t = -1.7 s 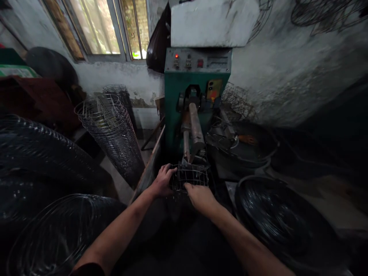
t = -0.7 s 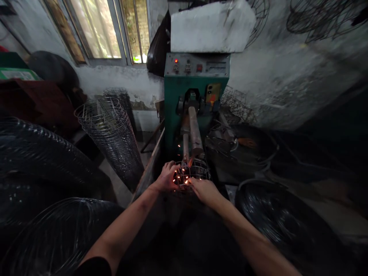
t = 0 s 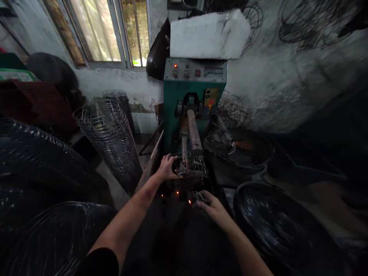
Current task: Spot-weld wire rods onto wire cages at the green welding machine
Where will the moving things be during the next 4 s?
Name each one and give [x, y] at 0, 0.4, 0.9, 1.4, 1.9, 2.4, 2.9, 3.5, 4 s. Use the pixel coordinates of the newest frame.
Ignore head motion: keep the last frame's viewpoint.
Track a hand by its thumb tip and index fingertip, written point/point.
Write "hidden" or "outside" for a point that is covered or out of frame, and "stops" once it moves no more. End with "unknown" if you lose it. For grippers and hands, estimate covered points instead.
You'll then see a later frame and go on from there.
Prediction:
round wire cage: [189, 172] [188, 170] [187, 171] [183, 170] [185, 185] [191, 183] [192, 181] [190, 176] [188, 172]
bunch of short wire rods: [200, 197] [196, 201] [205, 206] [204, 207] [188, 194] hidden hidden [199, 191] [210, 205]
left hand: [181, 179]/[177, 157] [180, 177]/[176, 157] [181, 176]/[175, 157] [173, 182]/[162, 160] [175, 198]/[172, 175] [180, 198]/[178, 175] [184, 193]/[181, 170] [183, 182]/[179, 163] [181, 174]/[178, 157]
right hand: [196, 201]/[194, 199] [196, 209]/[198, 206] [203, 209]/[204, 205] [204, 195]/[198, 203] [182, 201]/[179, 193] [192, 198]/[187, 193] [194, 190]/[189, 186] [196, 192]/[192, 190] [208, 203]/[207, 202]

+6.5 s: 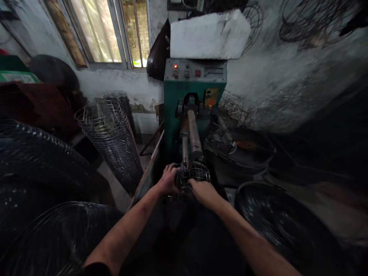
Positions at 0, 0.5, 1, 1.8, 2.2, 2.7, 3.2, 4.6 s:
round wire cage: [192, 179] [190, 176] [189, 169] [183, 170] [185, 182] [191, 185] [193, 180] [189, 171]
bunch of short wire rods: hidden [202, 194] [207, 203] [206, 203] [189, 191] hidden hidden [215, 208]
left hand: [183, 192]/[181, 169] [182, 183]/[179, 162] [181, 175]/[177, 156] [171, 180]/[163, 160] [174, 194]/[172, 172] [180, 198]/[178, 172] [184, 191]/[182, 168] [183, 174]/[177, 156]
right hand: [193, 187]/[190, 185] [199, 195]/[197, 195] [202, 201]/[206, 202] [210, 194]/[204, 200] [183, 197]/[181, 192] [191, 195]/[187, 192] [194, 189]/[190, 186] [211, 208]/[211, 205]

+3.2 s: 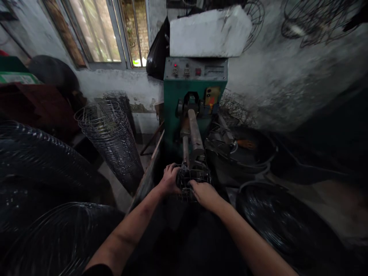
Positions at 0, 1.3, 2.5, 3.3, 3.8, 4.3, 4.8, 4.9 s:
round wire cage: [193, 181] [190, 171] [183, 171] [192, 184] [194, 184] [194, 185] [193, 182] [193, 181]
bunch of short wire rods: hidden [216, 209] [204, 201] hidden hidden hidden hidden hidden
left hand: [185, 192]/[182, 169] [183, 174]/[178, 156] [171, 183]/[163, 160] [178, 195]/[182, 175] [180, 195]/[184, 174] [180, 197]/[183, 174] [181, 196]/[181, 171] [181, 195]/[182, 171]
right hand: [194, 190]/[190, 187] [212, 209]/[212, 206] [209, 197]/[192, 193] [190, 197]/[186, 195] [194, 197]/[188, 194] [195, 197]/[190, 193] [195, 195]/[188, 190] [194, 195]/[188, 190]

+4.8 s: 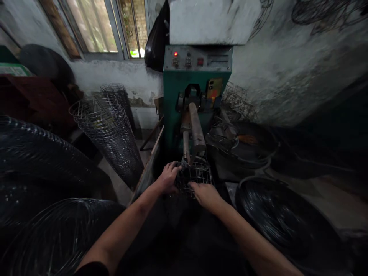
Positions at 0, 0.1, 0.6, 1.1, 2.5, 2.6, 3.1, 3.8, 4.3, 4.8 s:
round wire cage: [193, 177] [194, 177] [193, 175] [192, 174] [191, 171] [192, 171] [190, 169] [189, 169] [189, 167] [186, 165]
bunch of short wire rods: hidden hidden hidden [202, 183] [205, 194] [206, 195] [209, 195] [210, 195] [215, 192] [224, 199]
left hand: [181, 191]/[181, 167] [181, 191]/[182, 167] [183, 189]/[183, 166] [182, 184]/[180, 161] [183, 179]/[180, 157] [183, 180]/[181, 158] [182, 176]/[180, 154] [180, 172]/[178, 152] [180, 171]/[177, 152] [174, 181]/[163, 155]
right hand: [195, 191]/[188, 186] [195, 190]/[189, 185] [195, 188]/[190, 182] [201, 186]/[197, 179] [207, 198]/[203, 194] [207, 197]/[202, 193] [208, 196]/[205, 193] [208, 195]/[205, 192] [212, 193]/[209, 191] [217, 196]/[221, 196]

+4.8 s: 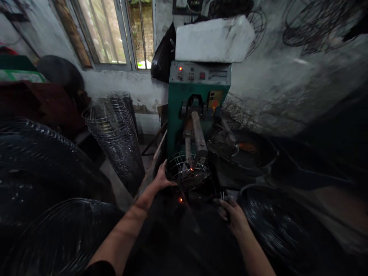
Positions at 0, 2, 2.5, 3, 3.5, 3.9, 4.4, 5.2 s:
round wire cage: [187, 170] [195, 180] [194, 176] [191, 172] [190, 175] [190, 179] [195, 183] [197, 180]
bunch of short wire rods: [224, 204] hidden [200, 188] [198, 192] [196, 199] hidden hidden hidden
left hand: [176, 186]/[165, 160] [187, 193]/[186, 170] [186, 182]/[184, 162] [186, 175]/[182, 155] unknown
right hand: [218, 201]/[222, 202] [196, 188]/[192, 186] [200, 190]/[195, 185] [200, 195]/[191, 187] [194, 208]/[187, 192] [184, 196]/[179, 186] [194, 195]/[190, 192] [195, 189]/[192, 186]

